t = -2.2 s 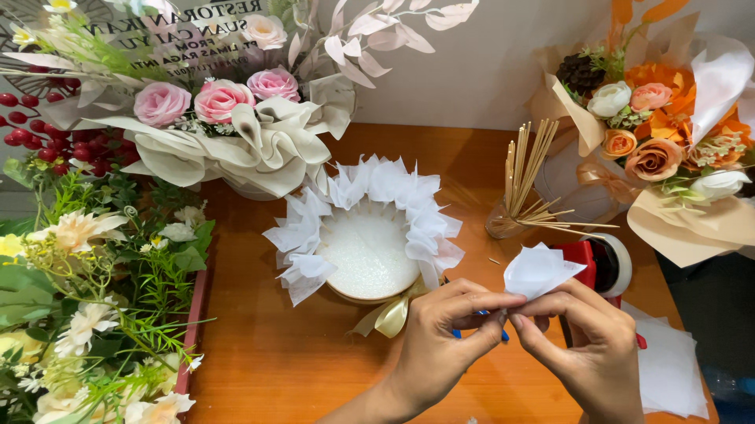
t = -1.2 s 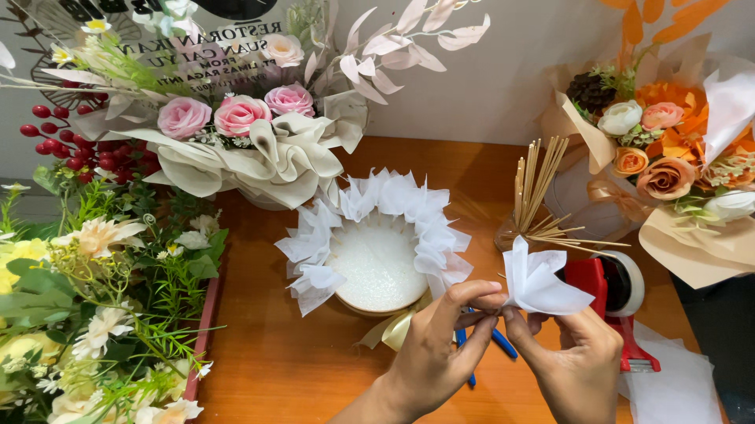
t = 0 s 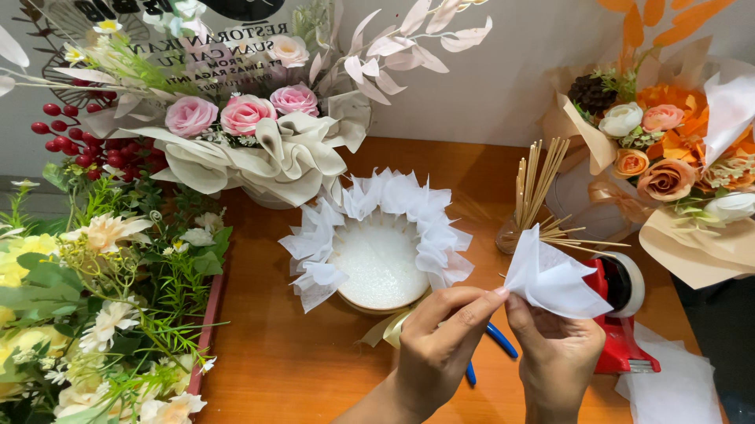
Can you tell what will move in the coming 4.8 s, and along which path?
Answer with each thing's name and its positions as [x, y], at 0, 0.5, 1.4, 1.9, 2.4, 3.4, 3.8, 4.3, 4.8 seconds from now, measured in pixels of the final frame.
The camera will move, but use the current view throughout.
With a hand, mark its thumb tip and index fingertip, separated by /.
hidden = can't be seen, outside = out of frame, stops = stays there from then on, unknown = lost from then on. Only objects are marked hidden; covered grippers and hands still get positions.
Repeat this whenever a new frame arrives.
folded white tissue petal on a stick: [547, 279] [544, 273] [537, 273] [540, 274] [514, 262] [520, 248] [530, 262] [517, 250] [513, 257]
left hand: [488, 307]/[502, 291] [494, 295]/[502, 288] [492, 292]/[498, 289] [495, 291]/[502, 282] [491, 288]/[497, 290] [490, 284]/[496, 285] [488, 288]/[495, 289] [484, 283]/[486, 275] [483, 289]/[488, 283]
right hand: [509, 297]/[520, 288] [507, 296]/[520, 292] [503, 296]/[511, 282] [504, 285]/[519, 293] [503, 289]/[514, 274] [498, 282]/[505, 275] [492, 286]/[499, 279] [481, 272]/[488, 264] [487, 283]/[488, 273]

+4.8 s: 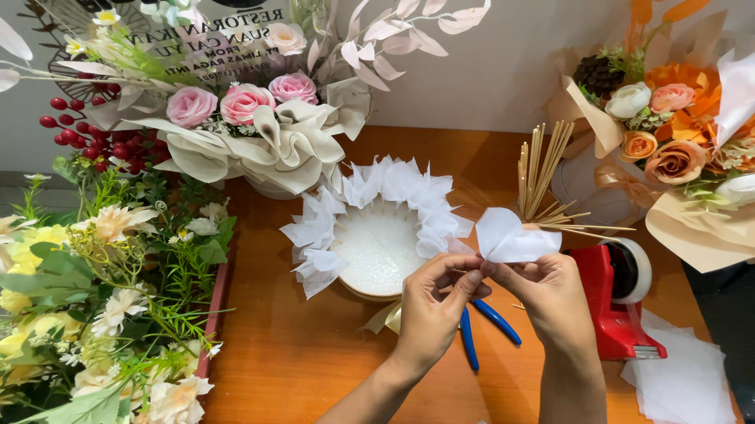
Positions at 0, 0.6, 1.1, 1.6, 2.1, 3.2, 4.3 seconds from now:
folded white tissue petal on a stick: [512, 239] [475, 235] [451, 239] [426, 236] [423, 231] [436, 234] [436, 260]
left hand: [481, 271]/[486, 265] [468, 281]/[471, 274] [443, 282]/[448, 281] [423, 282]/[431, 281] [423, 283]/[427, 282] [429, 279]/[433, 273] [441, 284]/[444, 270]
right hand: [487, 266]/[488, 256] [465, 270]/[466, 246] [429, 267]/[444, 267] [427, 273]/[423, 275] [424, 274]/[429, 278] [444, 274]/[439, 270] [446, 277]/[445, 279]

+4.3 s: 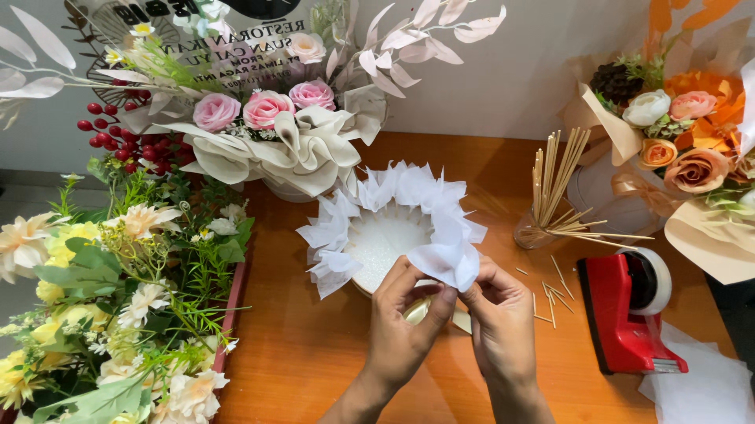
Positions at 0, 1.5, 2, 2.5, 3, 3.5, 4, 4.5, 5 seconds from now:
folded white tissue petal on a stick: [448, 263] [460, 275] [454, 274] [434, 282] [434, 305] [437, 294] [445, 261] [436, 235] [434, 225]
blue-handled cutters: [477, 323] [477, 323] [477, 323] [477, 323] [477, 323] [477, 323] [477, 323] [477, 323] [526, 317]
left hand: [453, 286]/[456, 273] [435, 279]/[434, 278] [433, 288]/[431, 288] [425, 288]/[422, 287] [432, 300]/[435, 293] [434, 298]/[431, 295] [432, 296]/[430, 302] [417, 272]/[429, 266] [432, 283]/[435, 248]
right hand: [458, 280]/[457, 282] [464, 296]/[461, 301] [462, 315]/[464, 308] [437, 312]/[428, 313] [450, 305]/[468, 249] [471, 275]/[466, 243] [462, 258]/[471, 257] [496, 321]/[522, 288] [518, 335]/[526, 300]

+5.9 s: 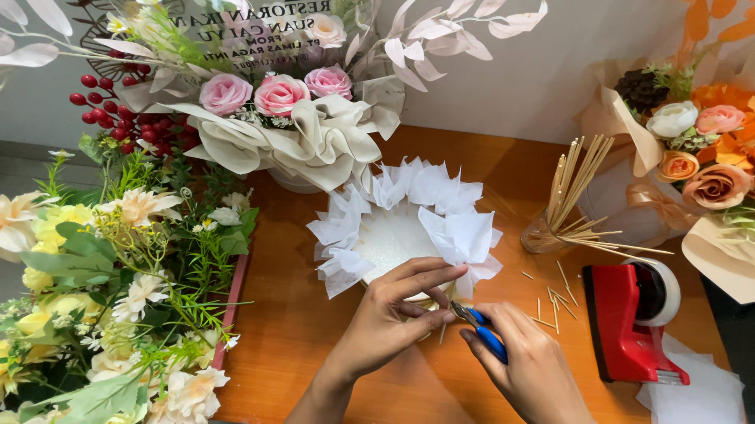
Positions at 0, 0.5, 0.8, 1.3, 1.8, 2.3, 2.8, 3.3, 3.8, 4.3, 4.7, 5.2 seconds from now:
folded white tissue petal on a stick: [458, 237] [463, 238] [467, 242] [451, 239] [447, 229] [449, 227] [445, 234] [447, 223] [492, 289] [487, 286] [511, 293] [489, 278]
blue-handled cutters: [485, 333] [487, 333] [485, 332] [484, 332] [480, 318] [484, 330] stops
short wooden stick offcut: hidden hidden [449, 335] [447, 333] [448, 324] [449, 321] [454, 307] [559, 302] hidden hidden hidden hidden
left hand: [452, 313]/[463, 272] [457, 319]/[470, 288] [460, 320]/[475, 291] [455, 317]/[467, 286] [453, 309]/[465, 275] [454, 306]/[468, 275] [452, 301]/[459, 280] [438, 276]/[438, 274] [458, 311]/[443, 310] [456, 306]/[449, 298] [424, 290]/[448, 281] [423, 284]/[458, 266]
right hand: [465, 335]/[469, 317] [467, 336]/[473, 319] [460, 335]/[470, 318] [465, 333]/[484, 326] [467, 329]/[493, 305] [480, 321]/[478, 304] [459, 312]/[463, 293] [557, 310]/[562, 309] [469, 319]/[471, 314] [471, 307]/[471, 320] [476, 302]/[479, 301] [461, 287]/[468, 287]

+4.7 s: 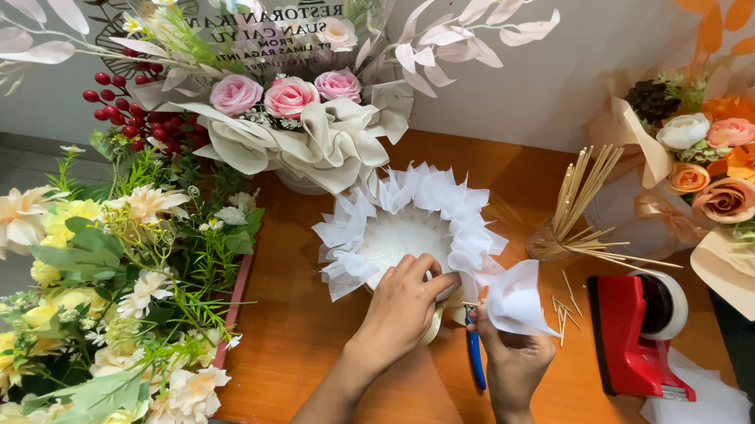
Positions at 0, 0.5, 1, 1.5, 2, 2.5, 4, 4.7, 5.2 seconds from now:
folded white tissue petal on a stick: [516, 302] [493, 285] [474, 284] [473, 287] [469, 280] [464, 276] [464, 283] [466, 288] [472, 289]
left hand: [427, 295]/[452, 287] [426, 289]/[462, 273] [447, 289]/[453, 283] [436, 288]/[437, 294] [431, 285]/[437, 288] [435, 294]/[445, 268] [424, 285]/[438, 281] [441, 287]/[435, 281] [488, 302]/[470, 282]
right hand: [480, 309]/[482, 308] [465, 294]/[471, 294] [456, 293]/[467, 308] [455, 303]/[471, 313] [459, 298]/[474, 316] [451, 295]/[454, 291] [497, 299]/[498, 292] [475, 311]/[483, 310] [481, 292]/[487, 291]

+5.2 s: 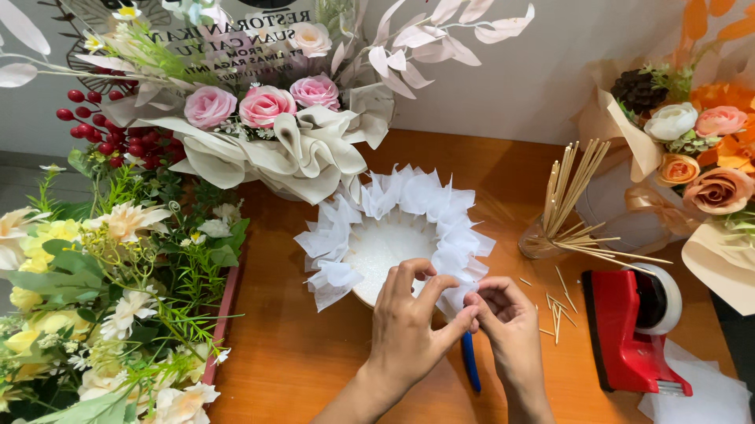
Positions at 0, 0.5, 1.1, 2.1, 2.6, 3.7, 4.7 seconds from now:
folded white tissue petal on a stick: [458, 296] [461, 292] [465, 269] stops
white tissue square: [698, 390] [698, 390] [698, 390] [698, 390] [698, 390] [735, 409] outside
left hand: [474, 308]/[455, 289] [446, 305]/[444, 306] [382, 321]/[404, 309] [363, 314]/[380, 301] [309, 307]/[323, 300] [309, 353]/[325, 342] [321, 385]/[328, 348]
right hand: [470, 296]/[476, 294] [477, 285]/[478, 278] [511, 301]/[509, 298] [437, 313]/[429, 305] [598, 320]/[570, 342] [683, 417]/[690, 397] outside

